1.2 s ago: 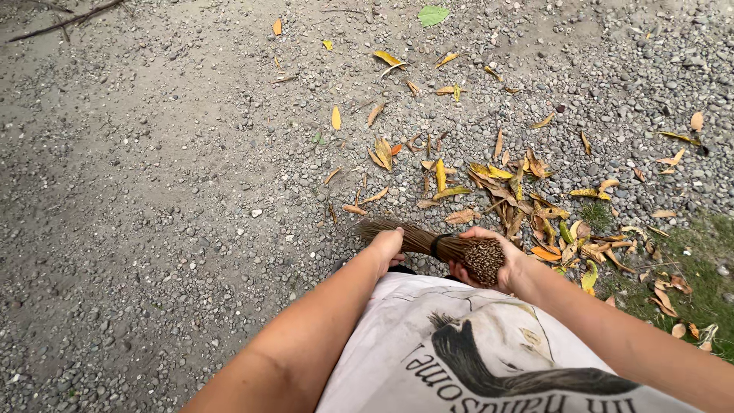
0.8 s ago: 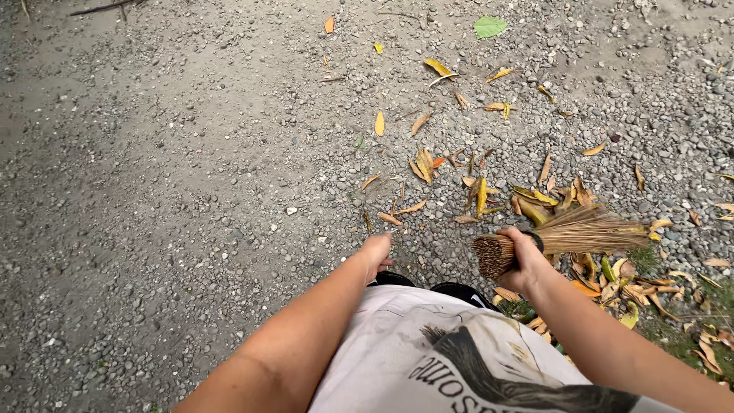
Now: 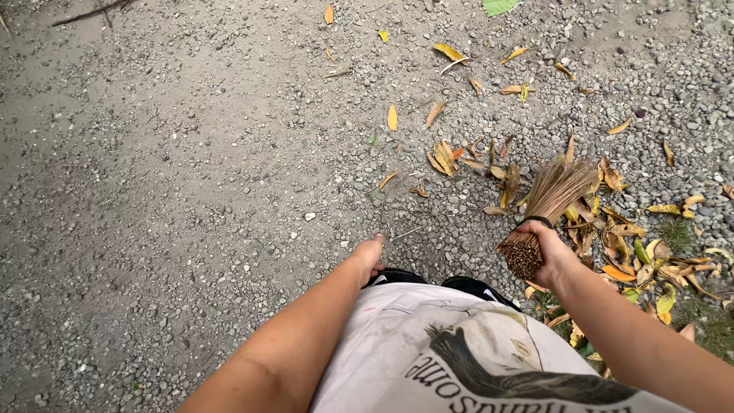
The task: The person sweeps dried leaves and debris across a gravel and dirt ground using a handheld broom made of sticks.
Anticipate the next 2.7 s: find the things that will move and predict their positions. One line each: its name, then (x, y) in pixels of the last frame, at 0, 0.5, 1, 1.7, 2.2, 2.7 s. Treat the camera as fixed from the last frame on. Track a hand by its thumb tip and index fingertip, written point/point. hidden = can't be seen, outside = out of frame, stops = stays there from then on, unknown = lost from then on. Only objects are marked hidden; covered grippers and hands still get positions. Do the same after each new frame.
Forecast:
stick broom: (541, 216) (415, 253) (439, 249) (414, 226) (460, 184) (438, 182)
pile of dried yellow and brown leaves: (608, 235) (568, 223) stops
left hand: (381, 235)/(380, 246) (375, 226)/(378, 237) (371, 239)/(373, 251) (368, 251)/(374, 260) (381, 235)/(385, 241) (346, 234)/(353, 245)
right hand: (520, 227)/(515, 233) (428, 241)/(417, 259) (456, 246)/(443, 258) (428, 222)/(422, 235) (446, 193)/(440, 202) (461, 168)/(449, 175)

